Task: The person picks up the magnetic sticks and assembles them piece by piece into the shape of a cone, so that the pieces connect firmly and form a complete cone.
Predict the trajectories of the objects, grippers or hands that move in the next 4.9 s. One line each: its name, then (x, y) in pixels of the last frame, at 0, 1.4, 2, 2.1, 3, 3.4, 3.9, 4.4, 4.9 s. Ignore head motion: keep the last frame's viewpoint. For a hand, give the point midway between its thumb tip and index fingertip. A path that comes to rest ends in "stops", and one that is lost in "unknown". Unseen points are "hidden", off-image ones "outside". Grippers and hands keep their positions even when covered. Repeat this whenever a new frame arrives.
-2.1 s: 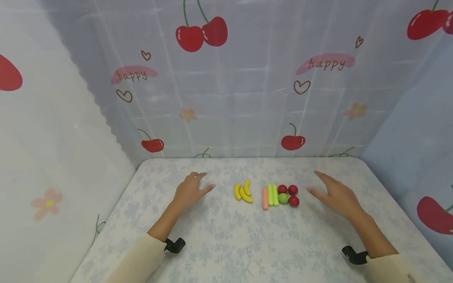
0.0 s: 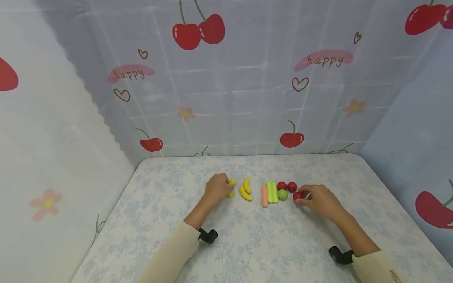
yellow curved magnetic stick: (231, 188) (238, 215) (241, 224) (241, 225) (237, 235) (237, 239) stops
red magnetic ball: (298, 197) (266, 196) (251, 206) (250, 208) (242, 217) (241, 220) stops
left hand: (233, 187) (243, 211) (246, 221) (246, 221) (242, 225) (241, 225) (241, 229) stops
right hand: (298, 199) (269, 199) (253, 209) (252, 210) (245, 219) (243, 221) (248, 204) (248, 197) (245, 194)

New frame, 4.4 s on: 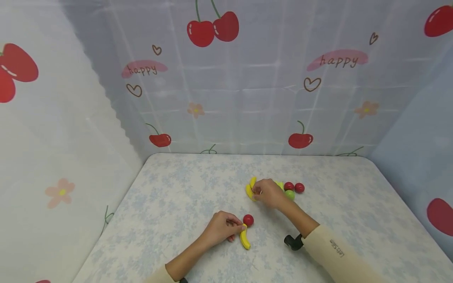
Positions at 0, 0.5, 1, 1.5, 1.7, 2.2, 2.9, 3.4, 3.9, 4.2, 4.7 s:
yellow curved magnetic stick: (244, 237) (244, 238) (244, 238) (244, 238) (244, 238) (244, 239) (245, 240) (247, 242) (249, 246) stops
yellow curved magnetic stick: (250, 192) (249, 195) (247, 198) (249, 197) (253, 200) (261, 207) (259, 213) stops
right hand: (254, 196) (252, 193) (249, 199) (252, 199) (256, 202) (263, 210) (261, 216) stops

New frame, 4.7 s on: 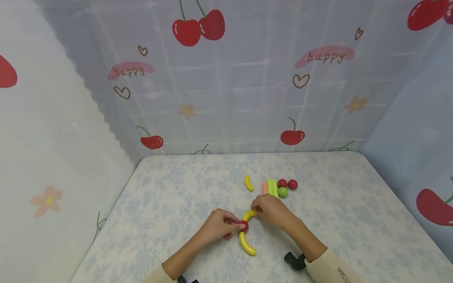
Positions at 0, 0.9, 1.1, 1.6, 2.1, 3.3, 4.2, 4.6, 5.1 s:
yellow curved magnetic stick: (251, 214) (250, 214) (250, 214) (250, 214) (250, 214) (247, 213) (242, 213) (242, 215) (240, 219)
red magnetic ball: (243, 226) (244, 227) (243, 227) (243, 227) (243, 227) (242, 227) (239, 229) (238, 231) (239, 235)
red magnetic ball: (292, 184) (292, 184) (292, 184) (293, 186) (296, 185) (278, 202) (258, 211) (256, 211) (252, 211)
left hand: (245, 226) (245, 227) (244, 227) (244, 227) (244, 227) (252, 214) (248, 213) stops
right hand: (255, 215) (288, 181) (293, 181) (293, 186) (295, 184) (278, 203) (259, 212) (257, 212) (253, 212)

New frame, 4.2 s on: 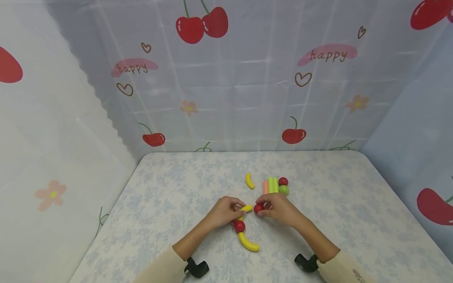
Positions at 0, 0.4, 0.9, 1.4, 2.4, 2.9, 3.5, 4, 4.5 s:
yellow curved magnetic stick: (249, 182) (249, 182) (249, 182) (249, 182) (248, 183) (248, 181) (258, 185) (263, 201) (264, 210)
red magnetic ball: (258, 208) (257, 209) (252, 209) (251, 209) (251, 209) (251, 209) (249, 208) (247, 205) (246, 204)
right hand: (259, 210) (258, 209) (254, 209) (257, 183) (250, 186) (249, 183) (259, 188) (264, 204) (262, 212)

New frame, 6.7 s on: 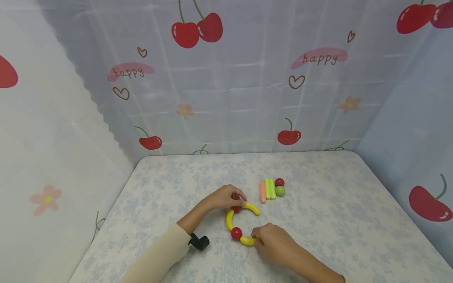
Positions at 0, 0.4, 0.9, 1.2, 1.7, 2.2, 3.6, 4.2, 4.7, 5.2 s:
yellow curved magnetic stick: (251, 241) (259, 234) (263, 229) (262, 227) (260, 224) stops
yellow curved magnetic stick: (229, 219) (230, 229) (238, 237) stops
yellow curved magnetic stick: (252, 208) (240, 206) (235, 209) stops
red magnetic ball: (236, 233) (245, 236) (255, 236) stops
red magnetic ball: (237, 208) (228, 213) (229, 222) stops
green magnetic ball: (280, 191) (280, 191) (280, 191) (280, 191) (280, 191) (280, 191) (278, 190) (260, 199) (251, 205) (249, 207)
left hand: (248, 203) (239, 205) (239, 212) stops
right hand: (255, 243) (261, 236) (261, 227) (259, 224) (260, 219) (282, 187) (280, 192) (263, 201) (253, 206) (251, 207)

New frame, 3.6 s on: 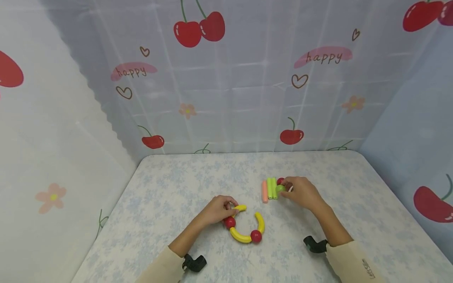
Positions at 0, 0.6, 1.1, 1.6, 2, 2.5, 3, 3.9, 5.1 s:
yellow curved magnetic stick: (239, 237) (239, 237) (239, 237) (239, 237) (239, 237) (240, 237) (245, 237) (249, 237) (249, 237)
red magnetic ball: (256, 236) (256, 236) (256, 236) (256, 236) (256, 236) (256, 236) (261, 232) (263, 228) (263, 229)
green magnetic ball: (280, 190) (262, 198) (253, 205) stops
right hand: (282, 192) (265, 201) (255, 206) (252, 207) (263, 213) (264, 221) (263, 218) (263, 214) (279, 197)

